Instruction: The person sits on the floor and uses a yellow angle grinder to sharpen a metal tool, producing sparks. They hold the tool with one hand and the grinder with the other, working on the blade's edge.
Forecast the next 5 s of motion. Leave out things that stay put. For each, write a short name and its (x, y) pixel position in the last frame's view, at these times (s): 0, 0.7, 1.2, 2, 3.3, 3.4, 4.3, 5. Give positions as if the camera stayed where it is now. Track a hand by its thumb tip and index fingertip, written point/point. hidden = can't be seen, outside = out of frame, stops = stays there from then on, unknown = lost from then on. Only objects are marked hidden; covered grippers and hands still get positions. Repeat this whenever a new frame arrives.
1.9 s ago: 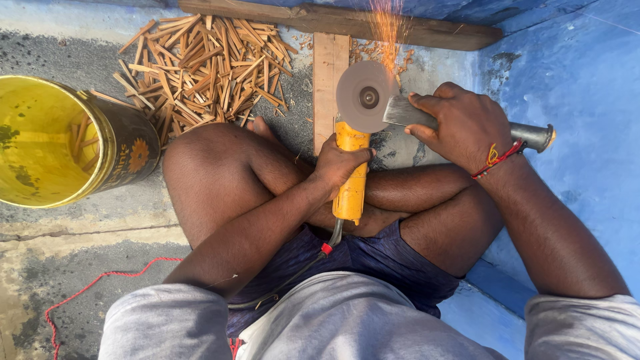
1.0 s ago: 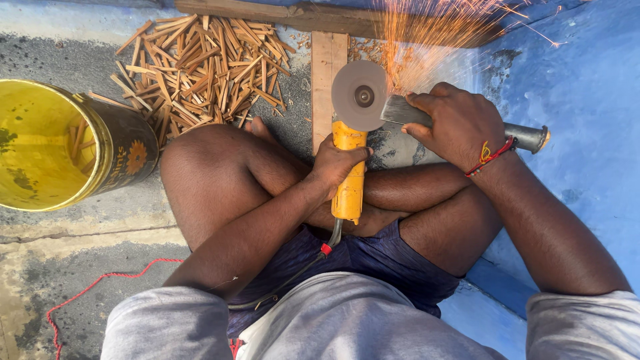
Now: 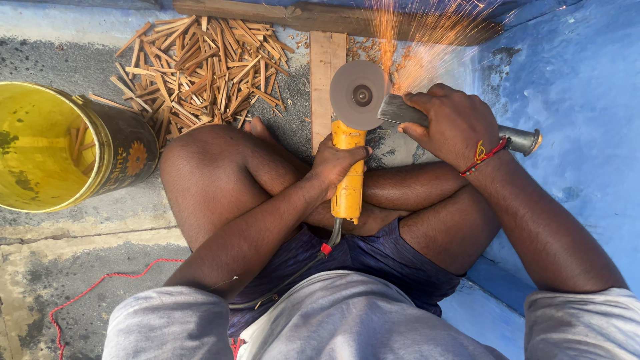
wide metal chisel: (457, 125) (455, 126) (453, 128) (452, 129) (452, 133) stops

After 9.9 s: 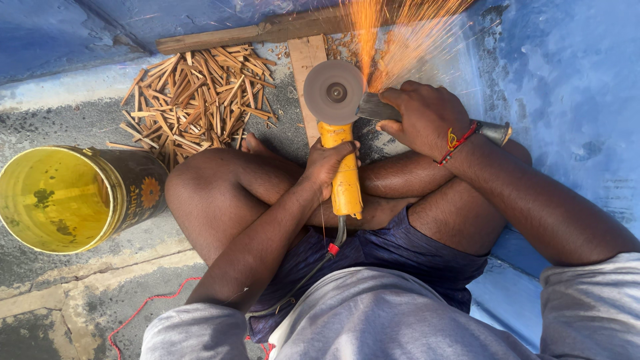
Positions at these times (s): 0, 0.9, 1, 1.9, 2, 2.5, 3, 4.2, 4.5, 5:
wide metal chisel: (433, 120) (428, 122) (425, 118) (437, 172) (436, 174) (434, 179) (440, 172) (431, 180) (426, 175) (422, 175)
right hand: (381, 129)/(383, 97) (382, 111)/(394, 93) (386, 109)/(399, 93) (474, 151)/(420, 137) (472, 154)/(418, 141) (469, 155)/(414, 153) (458, 180)/(429, 137) (466, 167)/(410, 149) (448, 185)/(414, 137) (449, 170)/(417, 126)

